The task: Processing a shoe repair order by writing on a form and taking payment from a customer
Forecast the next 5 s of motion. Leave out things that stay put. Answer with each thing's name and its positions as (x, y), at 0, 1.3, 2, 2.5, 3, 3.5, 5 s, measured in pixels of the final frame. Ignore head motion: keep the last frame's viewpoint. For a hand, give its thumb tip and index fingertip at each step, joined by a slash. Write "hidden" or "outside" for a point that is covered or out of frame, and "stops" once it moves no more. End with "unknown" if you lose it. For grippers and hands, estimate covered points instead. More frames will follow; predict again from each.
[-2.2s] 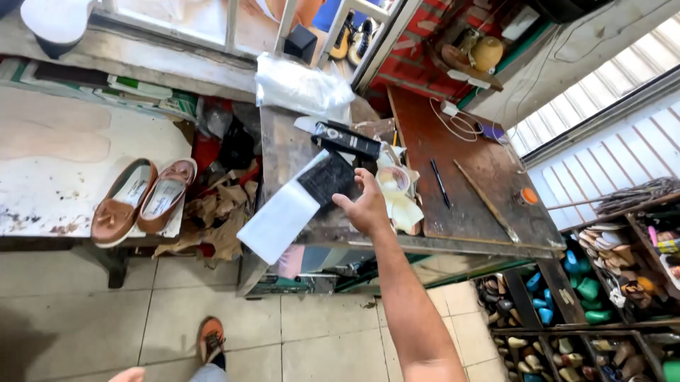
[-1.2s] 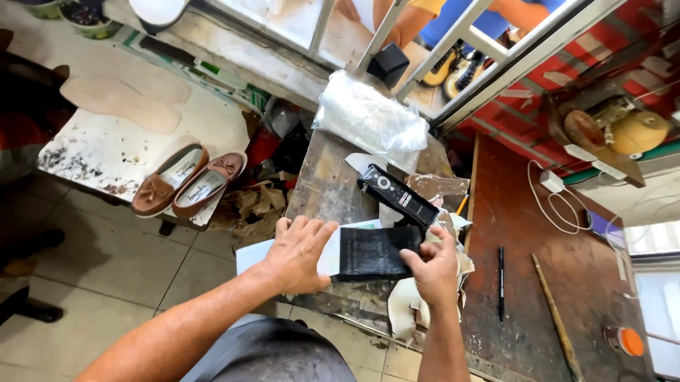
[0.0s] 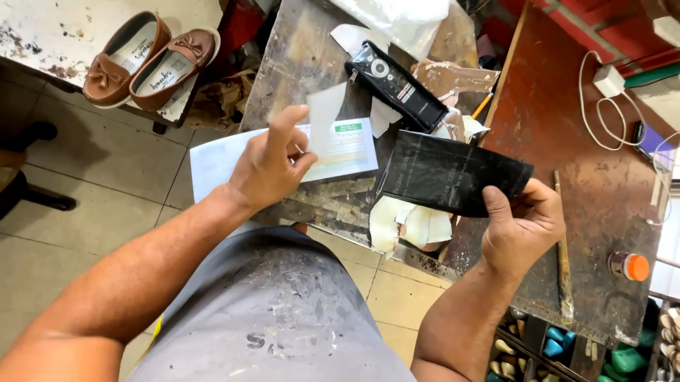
white receipt book: (303, 154) (300, 150) (304, 149) (252, 142) (241, 141) (251, 123) (265, 154)
black carbon paper sheet: (452, 175) (459, 169) (429, 179) (373, 143) (321, 142) (331, 137) (367, 125)
clear ballpoint pen with black cap: hidden hidden hidden hidden hidden (358, 124) (406, 191)
left hand: (307, 156)/(299, 114) (315, 151)/(301, 154) (303, 151)/(297, 155) (259, 163)/(253, 158) (249, 162)/(240, 155) (257, 155)/(241, 148) (296, 222)/(325, 173)
right hand: (490, 186)/(515, 184) (499, 178)/(532, 173) (464, 178)/(492, 174) (414, 128)/(431, 119) (322, 148)/(360, 122) (266, 193)/(301, 156) (384, 185)/(390, 191)

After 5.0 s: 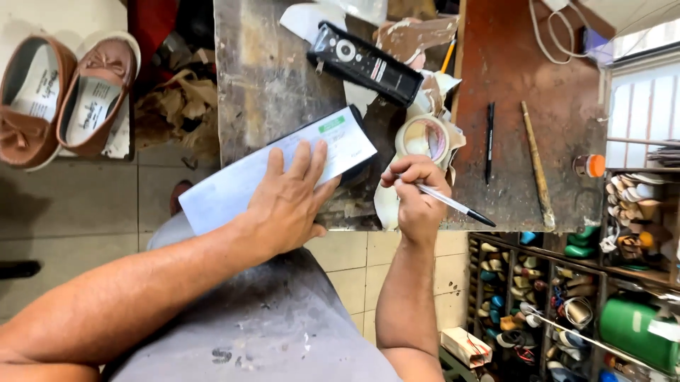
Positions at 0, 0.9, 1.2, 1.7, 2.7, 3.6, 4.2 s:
white receipt book: (263, 175) (246, 176) (249, 174) (259, 170) (268, 179) (250, 179) (250, 176)
clear ballpoint pen with black cap: (444, 198) (368, 142) (379, 143) (395, 146) (384, 150) (371, 148) (372, 147)
left hand: (323, 234)/(334, 179) (308, 236)/(317, 167) (310, 233)/(315, 164) (311, 225)/(326, 172) (320, 217)/(323, 172) (305, 229)/(312, 168) (305, 227)/(312, 167)
right hand: (398, 178)/(406, 183) (339, 135)/(341, 146) (338, 138)/(339, 145) (350, 138)/(360, 143) (348, 136)/(358, 148) (343, 139)/(351, 144) (345, 141)/(353, 144)

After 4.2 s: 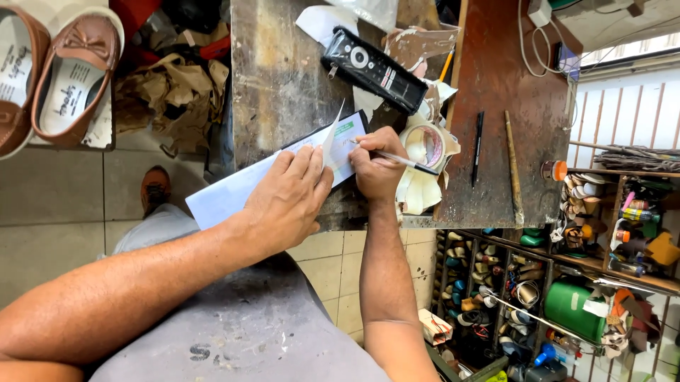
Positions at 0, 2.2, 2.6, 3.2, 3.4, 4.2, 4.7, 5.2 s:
white receipt book: (263, 177) (315, 145) (322, 141) (307, 156) (303, 162) (311, 153) (319, 143) (311, 144)
clear ballpoint pen with black cap: (396, 158) hidden (330, 159) (360, 174) (367, 186) (365, 185) (358, 164) (353, 162)
left hand: (316, 227)/(327, 170) (310, 173)/(299, 164) (305, 160)/(294, 167) (308, 186)/(292, 180) (316, 194)/(296, 181) (317, 183)/(297, 172) (319, 168)/(298, 168) (308, 169)/(292, 172)

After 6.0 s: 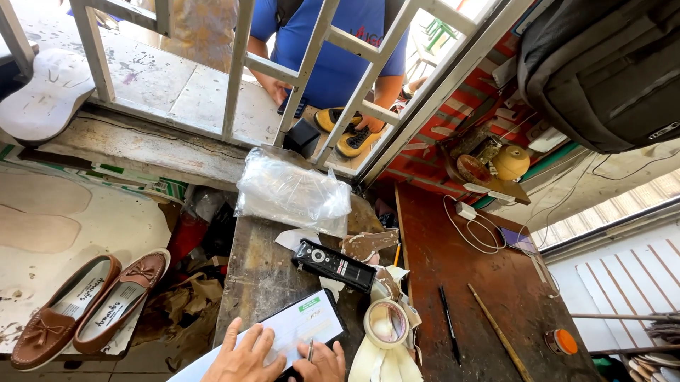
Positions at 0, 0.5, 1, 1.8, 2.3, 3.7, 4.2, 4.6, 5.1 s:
white receipt book: (276, 334) (280, 334) (280, 335) (273, 336) (276, 336) (271, 356) (261, 359) stops
clear ballpoint pen with black cap: (309, 359) (310, 358) (310, 357) (319, 362) (320, 375) outside outside outside outside
left hand: (280, 374)/(280, 358) (279, 372)/(274, 360) (281, 379)/(274, 362) (278, 374)/(270, 356) (270, 371)/(272, 358) (284, 379)/(292, 333) (282, 230)/(288, 204) (290, 217)/(290, 202) (278, 230)/(273, 206)

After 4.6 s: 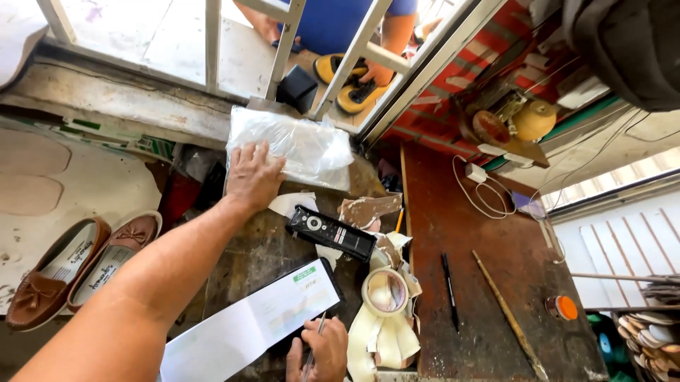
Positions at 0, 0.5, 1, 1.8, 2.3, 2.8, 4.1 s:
white receipt book: (253, 324) (253, 324) (283, 309) (272, 309) (258, 319) (244, 321) (235, 326)
clear ballpoint pen with black cap: (312, 350) (312, 356) (314, 356) (305, 359) (310, 373) (308, 333) (297, 306)
pack of clear plastic bags: (292, 149) (291, 147) (284, 187) stops
left hand: (284, 176)/(284, 160) (272, 190)/(264, 165) (282, 349)/(276, 311) (275, 377)/(264, 333) outside/(265, 336) outside/(260, 335) outside/(257, 335)
right hand: (297, 336)/(303, 335) (298, 341)/(304, 339) (297, 343)/(306, 339) (291, 344)/(298, 338) (299, 343)/(303, 336) (275, 316)/(266, 319) (264, 304)/(265, 305)

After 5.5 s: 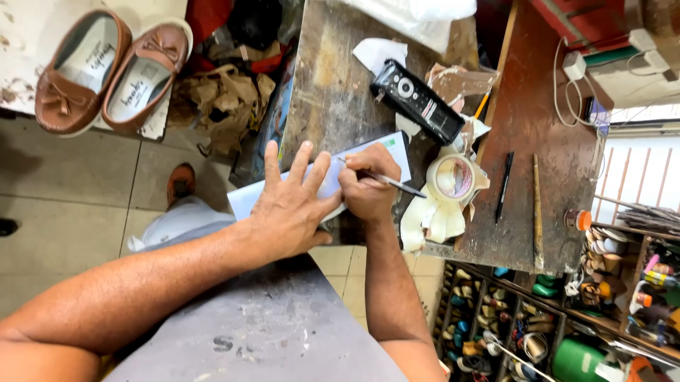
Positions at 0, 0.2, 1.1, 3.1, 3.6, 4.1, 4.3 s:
clear ballpoint pen with black cap: (385, 178) (385, 180) (390, 177) (411, 169) (407, 163) (406, 170) (408, 173)
right hand: (347, 167)/(351, 167) (348, 167)/(352, 167) (356, 165)/(358, 165) (382, 149)/(385, 144) (377, 147)/(385, 136) (379, 148)/(388, 141) (380, 149)/(388, 145)

